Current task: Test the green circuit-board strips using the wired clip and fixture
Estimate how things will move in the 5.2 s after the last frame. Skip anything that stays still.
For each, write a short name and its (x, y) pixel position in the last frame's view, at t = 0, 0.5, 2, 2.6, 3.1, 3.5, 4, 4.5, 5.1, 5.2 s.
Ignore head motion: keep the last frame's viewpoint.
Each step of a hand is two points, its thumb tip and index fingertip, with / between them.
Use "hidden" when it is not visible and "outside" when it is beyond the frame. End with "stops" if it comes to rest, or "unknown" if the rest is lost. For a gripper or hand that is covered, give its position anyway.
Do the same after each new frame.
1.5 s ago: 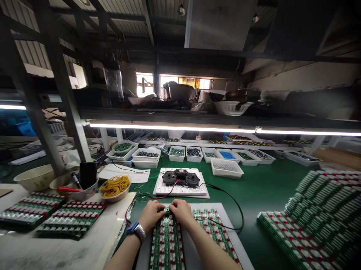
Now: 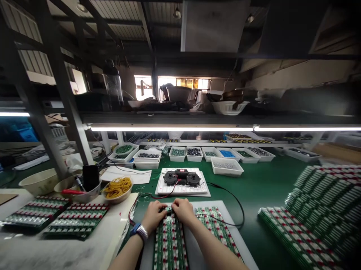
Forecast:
small wired test clip: (168, 209) (170, 211) (168, 214) (169, 214) (169, 214) (170, 215) (169, 221) stops
left hand: (166, 211)/(167, 207) (166, 212)/(168, 207) (165, 217)/(168, 214) (165, 217)/(167, 214) (166, 216)/(167, 214) (166, 218)/(169, 213) (166, 223)/(169, 219) stops
right hand: (174, 205)/(171, 208) (174, 207)/(171, 209) (172, 210)/(172, 214) (174, 210)/(172, 214) (174, 212)/(172, 213) (174, 212)/(172, 214) (174, 216)/(173, 220) (169, 216)/(172, 219) (173, 215)/(172, 220) (173, 215)/(172, 220)

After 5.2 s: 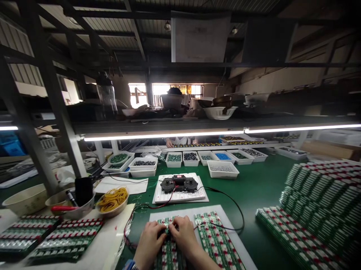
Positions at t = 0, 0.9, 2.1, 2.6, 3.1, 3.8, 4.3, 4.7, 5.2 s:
small wired test clip: (167, 229) (168, 231) (166, 236) (168, 237) (168, 238) (168, 238) (169, 247) stops
left hand: (163, 233)/(167, 229) (163, 233)/(167, 228) (161, 242)/(166, 239) (161, 244)/(167, 238) (162, 242)/(167, 237) (164, 241)/(167, 239) (164, 251)/(167, 249) stops
right hand: (172, 223)/(171, 229) (173, 226)/(171, 230) (169, 232)/(171, 235) (173, 233)/(172, 237) (174, 233)/(172, 237) (173, 233)/(171, 237) (174, 243)/(172, 245) (174, 240)/(172, 243) (170, 241)/(171, 243)

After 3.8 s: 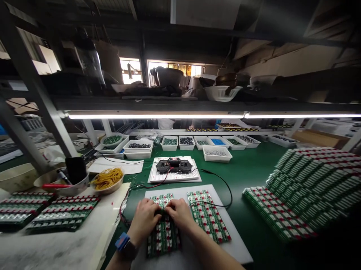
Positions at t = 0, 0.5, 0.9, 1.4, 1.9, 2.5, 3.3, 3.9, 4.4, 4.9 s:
small wired test clip: (162, 211) (163, 219) (163, 218) (161, 218) (164, 216) (165, 215) (165, 222) stops
left hand: (158, 214)/(161, 212) (158, 222)/(161, 220) (157, 222)/(161, 220) (156, 222)/(160, 218) (160, 219)/(163, 215) (161, 220)/(164, 214) (160, 226)/(165, 222) stops
right hand: (167, 208)/(165, 210) (168, 216)/(166, 217) (167, 213)/(166, 215) (164, 214)/(165, 215) (169, 215)/(167, 215) (170, 212)/(168, 215) (170, 220)/(168, 221) (166, 217)/(168, 220) (164, 220)/(168, 222) (168, 220)/(168, 222)

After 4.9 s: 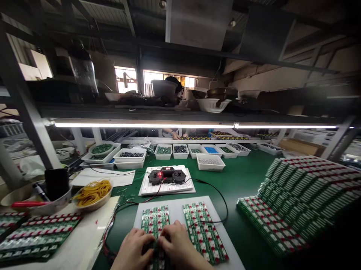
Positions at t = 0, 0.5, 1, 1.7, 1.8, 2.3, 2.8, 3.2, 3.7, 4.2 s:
small wired test clip: (157, 243) (157, 243) (157, 246) (156, 255) (156, 255) (154, 255) (155, 255) (156, 255) (157, 256) (157, 259)
left hand: (150, 250)/(156, 244) (150, 249)/(155, 244) (151, 252)/(157, 246) (149, 261)/(155, 260) (149, 262)/(155, 260) (147, 262)/(153, 260) (148, 263)/(156, 254) (150, 260)/(155, 254) (150, 260)/(156, 253) (150, 266)/(157, 258)
right hand: (160, 238)/(160, 241) (162, 239)/(160, 241) (162, 242)/(159, 245) (162, 253)/(159, 255) (163, 254)/(160, 255) (157, 251)/(160, 250) (160, 256)/(159, 251) (160, 254)/(159, 251) (161, 250)/(159, 253) (161, 256)/(159, 259)

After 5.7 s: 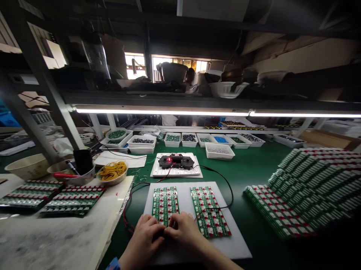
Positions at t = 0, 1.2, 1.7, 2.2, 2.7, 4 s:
small wired test clip: (165, 232) (166, 233) (166, 232) (158, 229) (157, 233) (157, 233)
left hand: (161, 237)/(166, 236) (158, 242)/(169, 232) (157, 241)/(167, 234) (152, 236)/(159, 229) (151, 239)/(159, 230) (146, 245)/(160, 233)
right hand: (167, 230)/(169, 230) (170, 233)/(169, 232) (171, 231)/(170, 230) (162, 227)/(160, 228) (161, 234)/(159, 234) (157, 235)/(159, 233)

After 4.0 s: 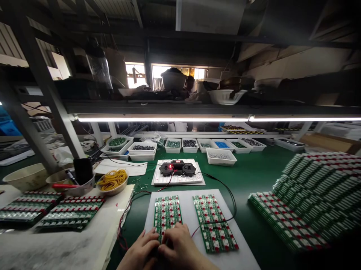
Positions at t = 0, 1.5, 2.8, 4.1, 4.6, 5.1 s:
small wired test clip: (159, 248) (159, 237) (158, 239) (159, 239) (159, 230) (159, 228)
left hand: (148, 262)/(162, 248) (154, 243)/(160, 232) (153, 243)/(160, 237) (154, 243)/(159, 237) (154, 233)/(159, 225) (154, 231)/(159, 223)
right hand: (159, 250)/(161, 248) (163, 234)/(161, 238) (160, 233)/(162, 237) (162, 236)/(162, 239) (163, 227)/(160, 229) (164, 225)/(162, 226)

